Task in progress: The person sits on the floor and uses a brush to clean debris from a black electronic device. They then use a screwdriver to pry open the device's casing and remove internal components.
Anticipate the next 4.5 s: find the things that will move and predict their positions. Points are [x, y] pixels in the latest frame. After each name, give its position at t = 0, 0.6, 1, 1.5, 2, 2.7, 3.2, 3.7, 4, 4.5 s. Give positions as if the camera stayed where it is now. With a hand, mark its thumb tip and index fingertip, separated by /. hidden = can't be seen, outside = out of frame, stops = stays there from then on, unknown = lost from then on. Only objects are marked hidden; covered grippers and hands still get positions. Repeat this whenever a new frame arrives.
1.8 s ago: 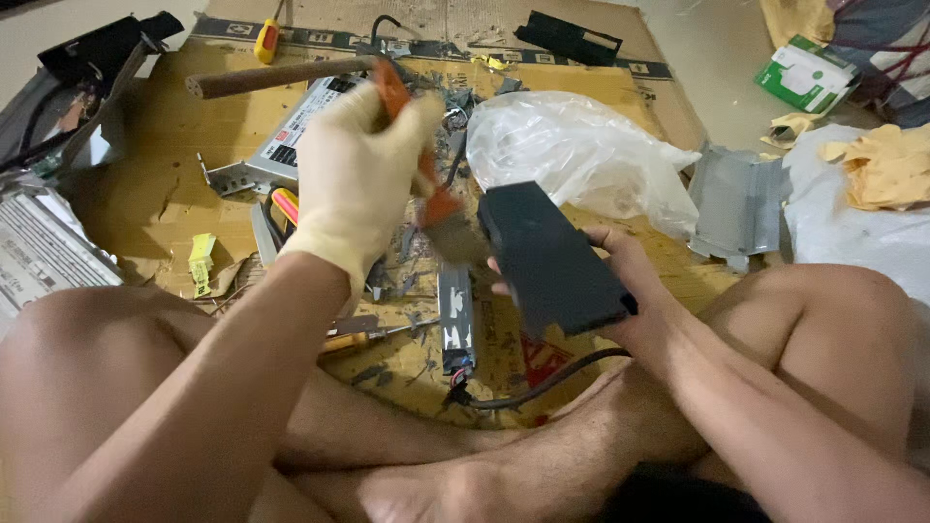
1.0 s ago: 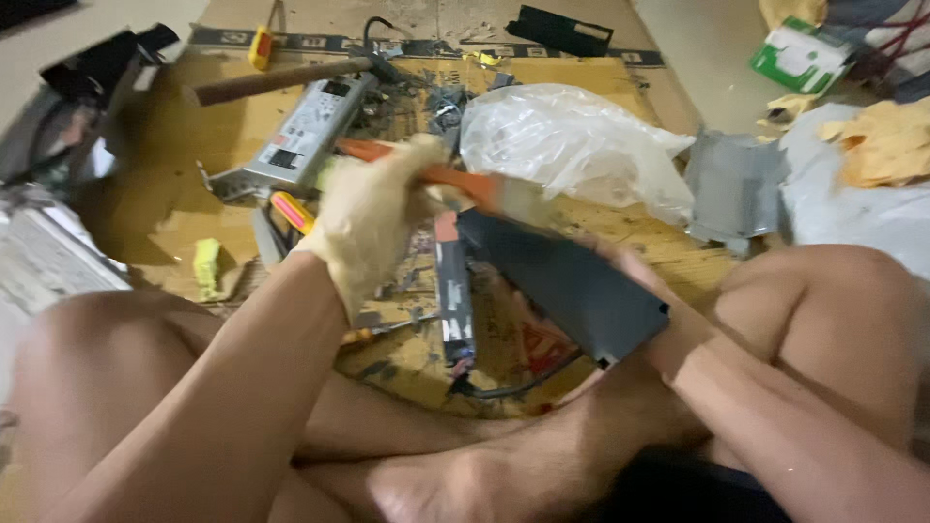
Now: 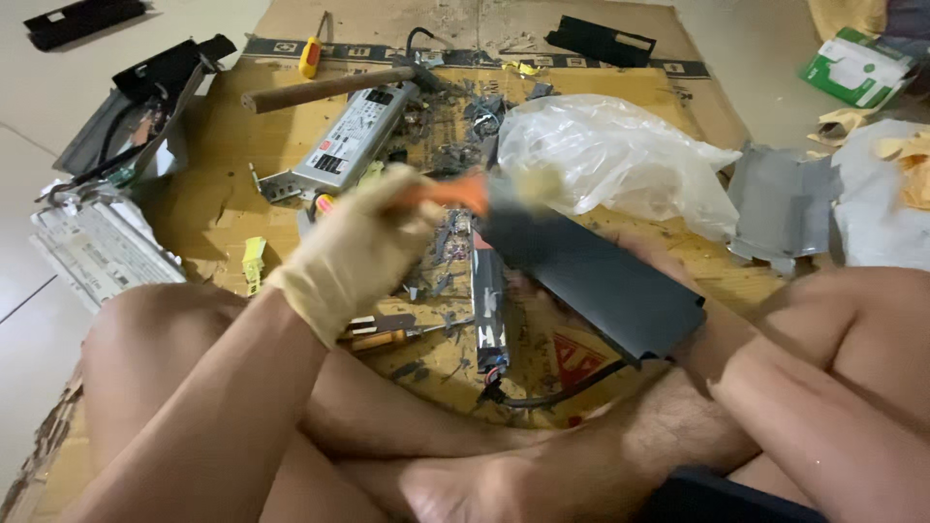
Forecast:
orange-handled paintbrush: [468, 192] [503, 247] [456, 211] [474, 226] [482, 241] [471, 215] [380, 208] [448, 254] stops
black plastic cover: [599, 283] [591, 294] [576, 289] [580, 281] [573, 274] [585, 275] [583, 260] [578, 222] [604, 200] [803, 148]
dark potted power module with cables: [488, 298] [488, 298] [488, 298] [488, 298] [488, 298] [488, 298] [488, 298] [488, 298] [488, 298] [508, 275]
left hand: [421, 175]/[417, 178] [460, 200]/[462, 219] [420, 186]/[431, 202] [432, 193]/[443, 214] [449, 200]/[448, 222] [434, 185]/[445, 206] [424, 202]/[390, 212] [579, 268]/[563, 250] [610, 221]/[590, 213] [493, 283]/[470, 270]
right hand: [593, 243]/[532, 256] [560, 240]/[521, 257] [559, 237]/[512, 249] [563, 237]/[515, 245] [538, 223]/[501, 236] [573, 217]/[541, 231] [591, 207]/[555, 228] [606, 183]/[617, 185] [613, 256]/[609, 240] [807, 170]/[817, 171]

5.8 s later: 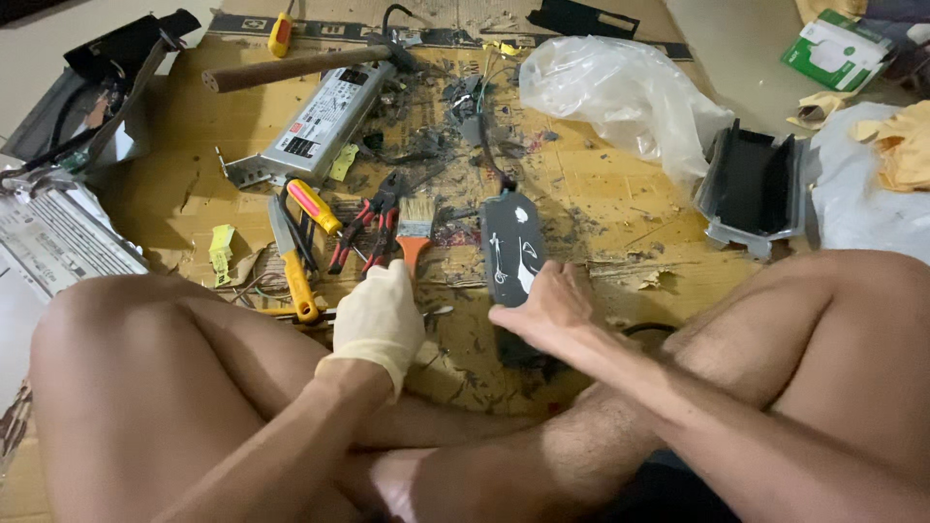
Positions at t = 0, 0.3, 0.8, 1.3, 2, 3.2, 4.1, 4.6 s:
orange-handled paintbrush: [413, 240] [383, 214] [285, 240] stops
dark potted power module with cables: [513, 269] [528, 272] [515, 275] [527, 295] [533, 287] [511, 286] [537, 308] [534, 316]
amber-handled flat screwdriver: [434, 312] [434, 312] [403, 318] hidden hidden hidden hidden hidden
left hand: [401, 305]/[398, 288] [361, 232]/[364, 240] [372, 318]/[368, 313] [407, 299]/[381, 311] [498, 300]/[491, 310] [462, 293]/[458, 295] [435, 298]/[438, 290] [428, 316]/[451, 312]
right hand: [491, 311]/[551, 272] [568, 326]/[553, 246] [495, 307]/[516, 247] [473, 309]/[510, 259] [500, 304]/[507, 277] [484, 294]/[513, 265] [462, 262]/[457, 251] [452, 231]/[468, 238]

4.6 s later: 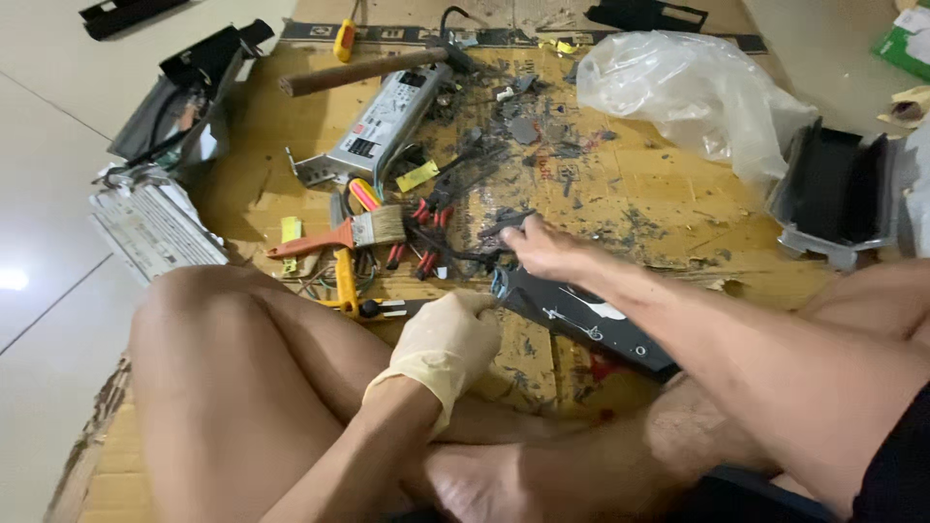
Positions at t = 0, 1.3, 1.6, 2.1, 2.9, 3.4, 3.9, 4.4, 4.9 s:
dark potted power module with cables: [584, 320] [569, 313] [577, 313] [560, 299] [580, 312] [581, 311] [582, 311] [579, 310] [581, 318]
left hand: [483, 314]/[504, 310] [491, 318]/[492, 322] [535, 324]/[517, 320] [548, 319]/[545, 325] [485, 355]/[479, 358] [513, 346]/[501, 352] [523, 320]/[499, 325] [555, 345]/[540, 338] [511, 326]/[505, 331]
right hand: [504, 231]/[519, 238] [528, 327]/[548, 272] [518, 323]/[550, 264] [557, 289]/[557, 266] [521, 321]/[556, 263] [519, 316]/[553, 264] [524, 318]/[552, 265] [524, 309]/[551, 262] [517, 310]/[553, 262]

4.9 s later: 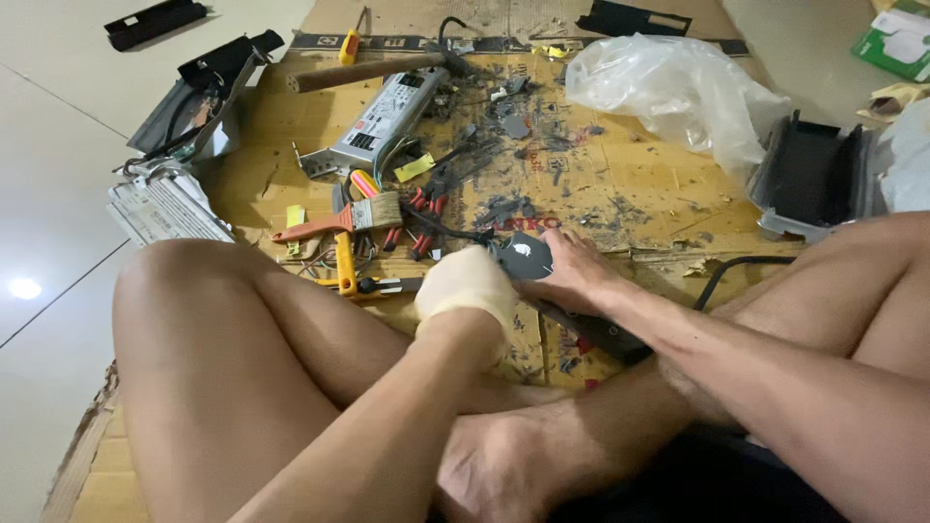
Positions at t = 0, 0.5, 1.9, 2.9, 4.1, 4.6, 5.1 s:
left hand: [496, 292]/[492, 300] [492, 278]/[487, 285] [475, 289]/[483, 288] [461, 287]/[476, 296] [486, 260]/[491, 278] [476, 283]/[491, 283] [478, 257]/[480, 258]
right hand: [505, 283]/[540, 242] [507, 290]/[537, 245] [520, 208]/[563, 184] [518, 316]/[529, 249] [502, 272]/[522, 240] [501, 261]/[522, 255] [495, 297]/[515, 253]

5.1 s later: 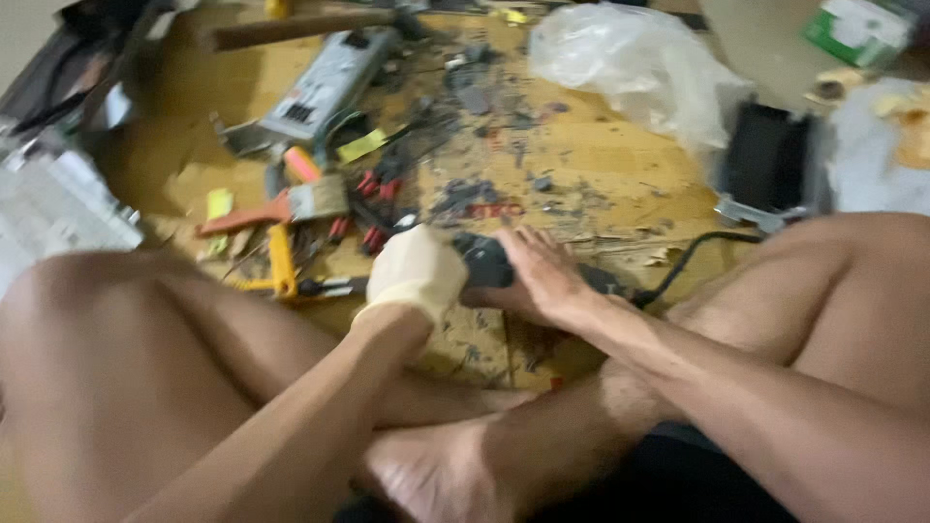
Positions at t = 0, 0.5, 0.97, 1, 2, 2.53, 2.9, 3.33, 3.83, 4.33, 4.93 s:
amber-handled flat screwdriver: [452, 272] [449, 273] [447, 275] [446, 274] [469, 254] [466, 266] [465, 274] [462, 285] [472, 269] [470, 275] [468, 283]
left hand: [448, 253]/[449, 251] [475, 288]/[467, 286] [438, 280]/[453, 279] [436, 282]/[454, 279] [462, 265]/[472, 269] [434, 261]/[444, 255] [442, 305]/[456, 311] [454, 315]/[466, 311] [467, 286]/[472, 273] [466, 245]/[473, 254] [461, 298]/[474, 298]
right hand: [466, 292]/[486, 242] [495, 284]/[500, 236] [462, 293]/[503, 240] [461, 292]/[504, 239] [499, 277]/[496, 237] [463, 251]/[482, 242] [482, 255]/[504, 251] [501, 305]/[508, 240] [491, 310]/[516, 242] [488, 307]/[510, 241] [490, 260]/[515, 247]

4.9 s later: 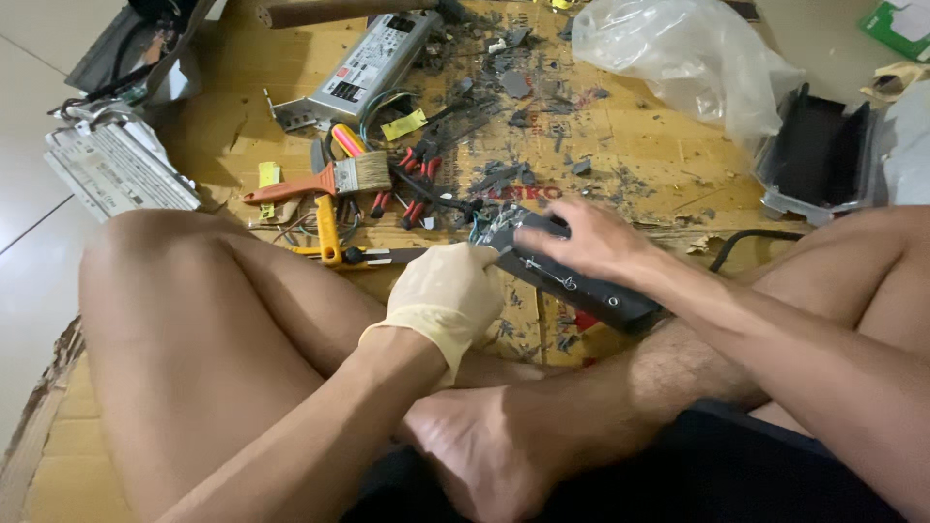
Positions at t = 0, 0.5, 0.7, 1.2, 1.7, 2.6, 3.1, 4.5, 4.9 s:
amber-handled flat screwdriver: [498, 256] [507, 242] [501, 244] [501, 247] [501, 251] [525, 246] hidden [514, 223] hidden
left hand: [492, 269]/[503, 273] [497, 271]/[505, 251] [496, 258]/[503, 248] [501, 245]/[513, 246] [491, 267]/[504, 258] [516, 266]/[520, 252] [533, 248]/[539, 246] [503, 242]/[510, 237] [509, 235]/[514, 243]
right hand: [520, 237]/[544, 227] [536, 269]/[552, 228] [530, 274]/[550, 230] [518, 271]/[550, 231] [526, 234]/[531, 232] [527, 289]/[564, 239] [543, 265]/[568, 236] [526, 263]/[559, 219] [521, 267]/[560, 223]

